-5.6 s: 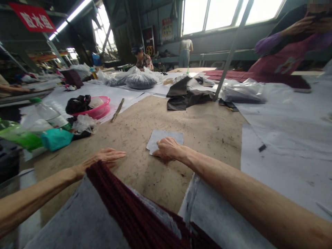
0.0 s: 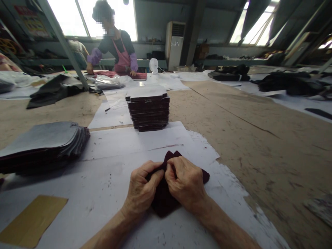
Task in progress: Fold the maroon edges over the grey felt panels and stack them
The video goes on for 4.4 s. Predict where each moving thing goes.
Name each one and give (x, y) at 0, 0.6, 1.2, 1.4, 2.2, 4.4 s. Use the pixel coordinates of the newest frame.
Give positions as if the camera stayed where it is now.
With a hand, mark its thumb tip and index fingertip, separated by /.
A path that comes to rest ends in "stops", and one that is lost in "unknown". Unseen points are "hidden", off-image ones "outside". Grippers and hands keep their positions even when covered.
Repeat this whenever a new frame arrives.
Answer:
small notched grey and maroon panel: (167, 187) (169, 179) (171, 174) (171, 173) (168, 185) (169, 187)
left hand: (163, 170)/(167, 166) (160, 166)/(160, 161) (158, 160)/(157, 158) (158, 159)/(157, 158) (165, 168)/(166, 165) (154, 173)/(146, 163)
right hand: (172, 164)/(169, 171) (184, 154)/(183, 160) (211, 144)/(219, 153) (216, 135)/(216, 148) (171, 167)/(169, 175) (261, 227)/(246, 202)

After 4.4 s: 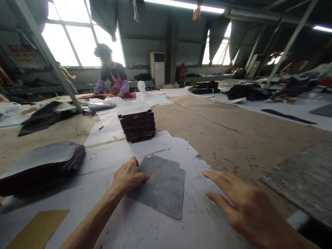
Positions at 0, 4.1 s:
small notched grey and maroon panel: (160, 185) (162, 168)
left hand: (146, 174)/(139, 167) (198, 167)/(204, 167)
right hand: (215, 189)/(207, 176) (237, 143)/(238, 137)

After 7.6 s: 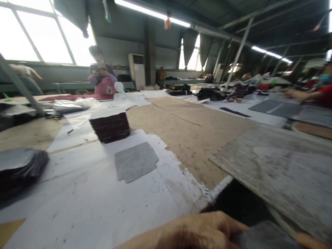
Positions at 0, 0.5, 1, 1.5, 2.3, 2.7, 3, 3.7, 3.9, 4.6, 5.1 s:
small notched grey and maroon panel: (136, 163) (136, 163) (136, 163) (137, 158) (119, 154) stops
bundle of grey felt panels with maroon backing: hidden hidden (178, 209) (111, 204) (100, 201) (100, 205) (97, 205) (95, 210) (101, 200) (101, 203) (101, 206)

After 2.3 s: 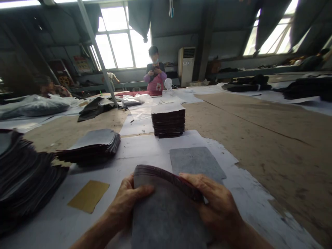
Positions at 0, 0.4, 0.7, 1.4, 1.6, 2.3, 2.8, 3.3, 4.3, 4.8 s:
bundle of grey felt panels with maroon backing: (167, 211) (168, 217) (165, 215) (167, 223) (167, 209) (167, 213) (167, 217) (158, 199) (157, 193) (155, 189)
left hand: (155, 186)/(155, 180) (150, 192)/(157, 180) (152, 195)/(154, 177) (146, 196)/(155, 179) (150, 189)/(152, 185) (150, 192)/(151, 187) (151, 194)/(152, 188) (150, 182)/(149, 176) (143, 177)/(142, 170) (141, 179)/(141, 172)
right hand: (188, 191)/(180, 174) (185, 195)/(182, 180) (184, 195)/(180, 181) (188, 203)/(181, 193) (184, 187)/(179, 178) (183, 195)/(178, 186) (182, 195)/(177, 183) (170, 168)/(166, 167) (165, 169)/(162, 157) (164, 170)/(164, 160)

